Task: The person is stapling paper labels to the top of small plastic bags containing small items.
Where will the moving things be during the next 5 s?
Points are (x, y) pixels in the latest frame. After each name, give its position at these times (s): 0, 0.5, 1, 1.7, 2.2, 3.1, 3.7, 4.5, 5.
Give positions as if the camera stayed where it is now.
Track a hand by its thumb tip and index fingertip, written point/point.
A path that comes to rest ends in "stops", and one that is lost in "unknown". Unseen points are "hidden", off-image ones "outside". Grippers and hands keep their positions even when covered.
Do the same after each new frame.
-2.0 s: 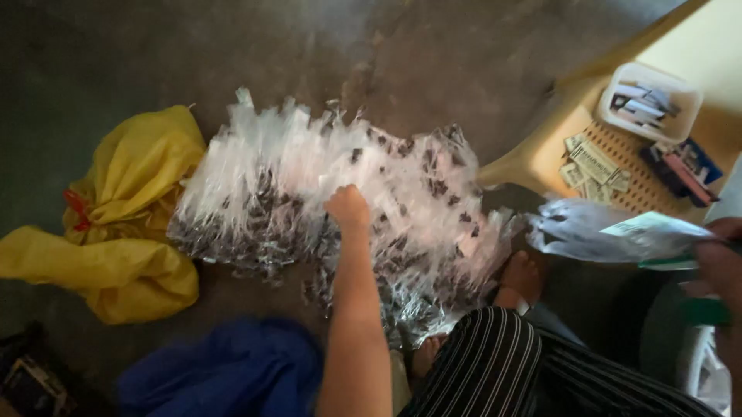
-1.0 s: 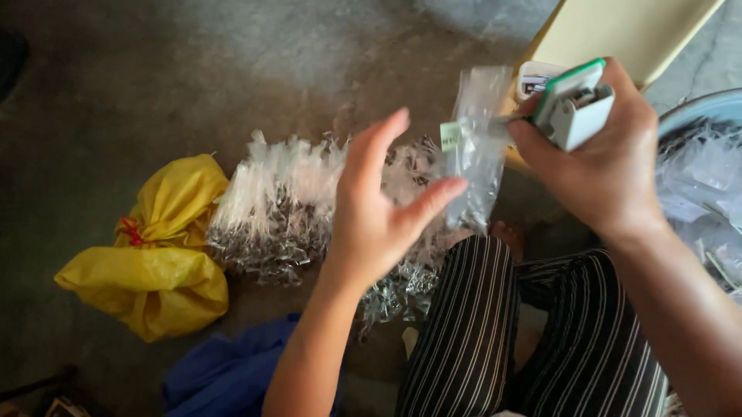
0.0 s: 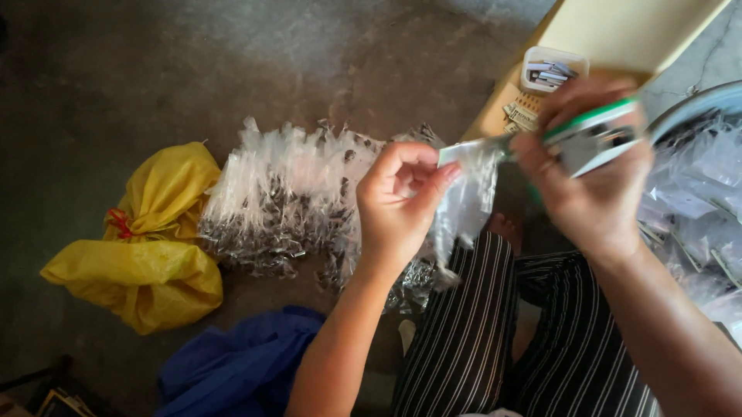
green and white stapler: (589, 141) (521, 105) (555, 123) (599, 207) (579, 144) (605, 183) (530, 185) (522, 233) (568, 203)
labeled bunch of clear bags: (470, 191) (482, 205) (482, 135) (537, 186) (506, 152) (516, 198) (477, 249) (479, 277) (495, 230)
small clear filled bag: hidden hidden hidden hidden (364, 180) (419, 126) (474, 174) (454, 158) (428, 161)
left hand: (458, 173)/(440, 165) (472, 171)/(462, 164) (476, 123)/(479, 101) (357, 188)/(359, 186) (363, 174)/(359, 173) (419, 154)/(416, 139) (452, 196)/(464, 185) (466, 192)/(432, 110) (423, 154)/(397, 131)
right hand: (518, 141)/(560, 130) (491, 80)/(507, 109) (521, 127)/(526, 108) (595, 183)/(596, 169) (541, 151)/(556, 134) (560, 188)/(578, 168) (503, 224)/(493, 169) (505, 260)/(487, 199) (526, 222)/(538, 199)

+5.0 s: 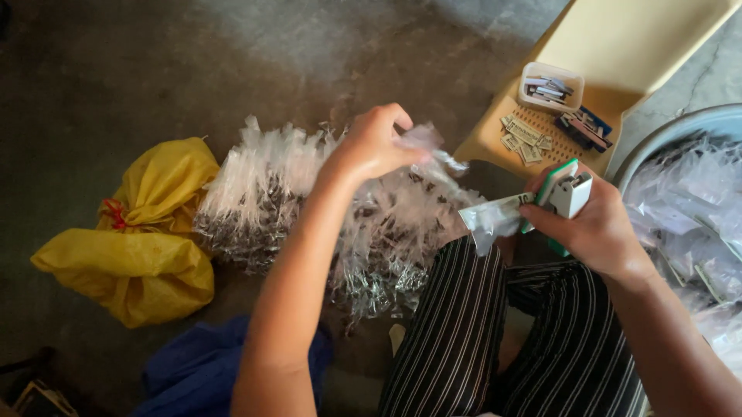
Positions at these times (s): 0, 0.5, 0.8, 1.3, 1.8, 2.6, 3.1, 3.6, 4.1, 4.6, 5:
green and white stapler: (563, 195) (582, 188) (539, 174) (505, 149) (457, 213) (585, 169) (567, 161) (567, 170) (583, 162) (559, 174) (563, 176)
labeled bunch of clear bags: (493, 220) (499, 203) (476, 222) (452, 198) (460, 236) (490, 173) (473, 186) (469, 212) (485, 199) (472, 215) (472, 210)
small clear filled bag: (431, 153) (412, 96) (446, 121) (440, 114) (451, 116) (443, 121) (484, 143) (487, 182) (494, 182) (475, 204) hidden
left hand: (427, 145)/(403, 122) (407, 106)/(410, 83) (438, 112)/(441, 76) (426, 123)/(416, 113) (465, 151)/(452, 108) (428, 120)/(433, 98) (489, 185)/(472, 131) (491, 164)/(492, 157) (496, 172)/(497, 152) (472, 175)/(480, 160) (482, 191)/(470, 167)
right hand: (523, 213)/(535, 191) (537, 201)/(554, 180) (505, 199)/(513, 118) (478, 184)/(487, 136) (474, 223)/(454, 171) (534, 171)/(562, 158) (506, 165)/(541, 145) (507, 188)/(541, 160) (514, 179)/(550, 144) (504, 196)/(527, 162) (505, 188)/(532, 165)

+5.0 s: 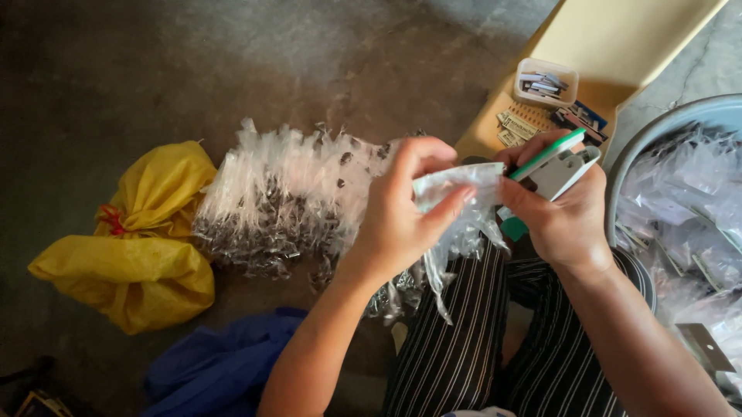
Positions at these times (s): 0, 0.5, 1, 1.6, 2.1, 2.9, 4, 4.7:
green and white stapler: (552, 171) (566, 128) (537, 109) (534, 112) (525, 118) (545, 130) (527, 109) (542, 141)
labeled bunch of clear bags: (464, 208) (462, 204) (462, 194) (460, 191) (460, 191) (452, 179) (481, 209) (471, 168)
left hand: (473, 190)/(460, 166) (461, 182)/(449, 174) (468, 215)/(444, 174) (446, 167)/(437, 166) (450, 165)/(439, 161) (476, 195)/(443, 134) (480, 165)/(474, 157) (459, 142)/(441, 133)
right hand: (495, 185)/(521, 161) (553, 99)/(551, 103) (519, 75)/(514, 102) (532, 79)/(525, 93) (510, 83)/(506, 103) (490, 154)/(509, 131) (504, 72)/(513, 111) (503, 155)/(511, 145)

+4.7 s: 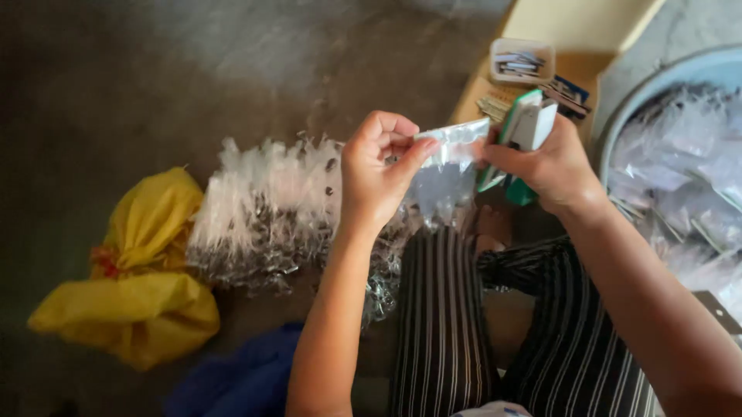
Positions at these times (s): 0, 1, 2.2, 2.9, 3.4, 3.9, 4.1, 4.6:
green and white stapler: (522, 133) (502, 133) (498, 124) (704, 228) outside outside (696, 219) (612, 188)
labeled bunch of clear bags: (450, 168) (445, 155) (465, 163) outside outside hidden hidden hidden
pale green printed paper label: hidden hidden hidden hidden (495, 123) (495, 123) (496, 142) (530, 91)
left hand: (435, 142)/(415, 134) (428, 150)/(425, 134) (489, 196)/(483, 126) (460, 259)/(458, 235) (462, 245)/(456, 230) (475, 140)/(480, 132) (492, 132)/(494, 131) (517, 112)/(514, 110)
right hand: (482, 151)/(490, 139) (479, 148)/(502, 128) (486, 146)/(499, 126) outside outside (726, 212)/(736, 210) (690, 199)/(697, 198) (599, 169)/(606, 158)

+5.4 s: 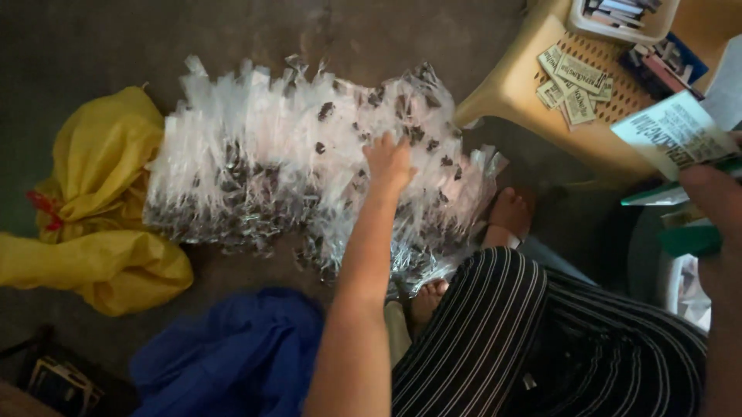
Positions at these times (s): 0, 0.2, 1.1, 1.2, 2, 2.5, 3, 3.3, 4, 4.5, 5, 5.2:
green and white stapler: (686, 208) (695, 211) (578, 193) (590, 201) (685, 206) outside outside (725, 212) outside outside outside outside
pale green printed paper label: (675, 137) (676, 140) (523, 183) (525, 189) (596, 191) (643, 187) (649, 182) (626, 188) (635, 227) (643, 375) (740, 402) (689, 282)
small clear filled bag: hidden (382, 148) (467, 142) (452, 136) hidden hidden hidden hidden hidden hidden hidden hidden
small clear filled bag: hidden hidden hidden hidden hidden hidden (451, 146) (464, 147) (609, 249) (620, 371) outside (683, 389)
left hand: (407, 156)/(405, 146) (397, 158)/(397, 154) (438, 151)/(443, 139) (424, 145)/(414, 138) (486, 141)/(493, 134) (461, 214)/(472, 211) (444, 156)/(445, 157) (457, 134)/(449, 127) (603, 391)/(550, 273) outside (602, 380)/(618, 350) (607, 368)/(592, 355)
right hand: (694, 174)/(712, 143) (699, 185)/(723, 161) (561, 197)/(594, 192) (564, 204)/(600, 196) (628, 215)/(673, 204) (677, 215)/(726, 197) (680, 210)/(722, 191) (660, 214)/(698, 201) (704, 251)/outside (688, 352)/outside outside (736, 321)/outside

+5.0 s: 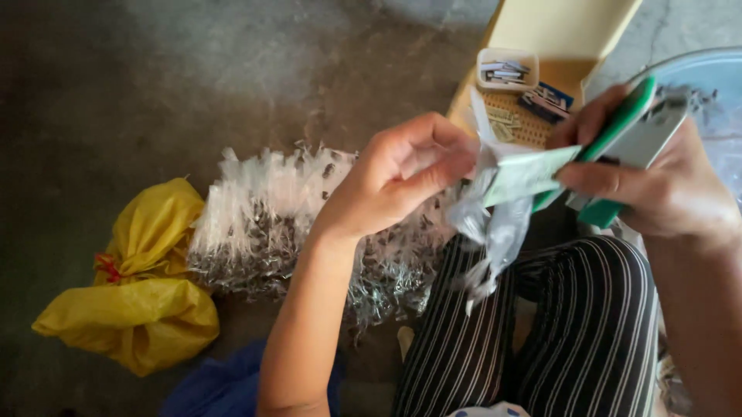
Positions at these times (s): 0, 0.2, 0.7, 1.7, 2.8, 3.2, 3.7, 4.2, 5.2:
green and white stapler: (617, 145) (591, 136) (660, 153) (578, 138) (614, 118) (597, 119) (610, 119) (554, 137) (531, 107)
pale green printed paper label: (529, 174) (517, 157) (538, 145) (502, 159) (509, 133) (502, 125) (494, 143) (469, 158) (473, 171)
small clear filled bag: (489, 203) (464, 130) (453, 97) (471, 200) (515, 140) (509, 132) (503, 136) (458, 187) (471, 191)
left hand: (463, 173)/(470, 165) (440, 134)/(433, 131) (442, 91)/(423, 86) (488, 166)/(487, 157) (475, 177)/(461, 154) (448, 172)/(450, 168) (447, 199)/(448, 183) (463, 159)/(469, 145) (477, 168)/(464, 161)
right hand: (575, 174)/(592, 131) (548, 171)/(561, 138) (573, 166)/(616, 141) (519, 173)/(540, 129) (555, 137)/(579, 99) (543, 139)/(567, 102) (539, 141)/(572, 109) (501, 166)/(521, 131) (544, 69)/(525, 94)

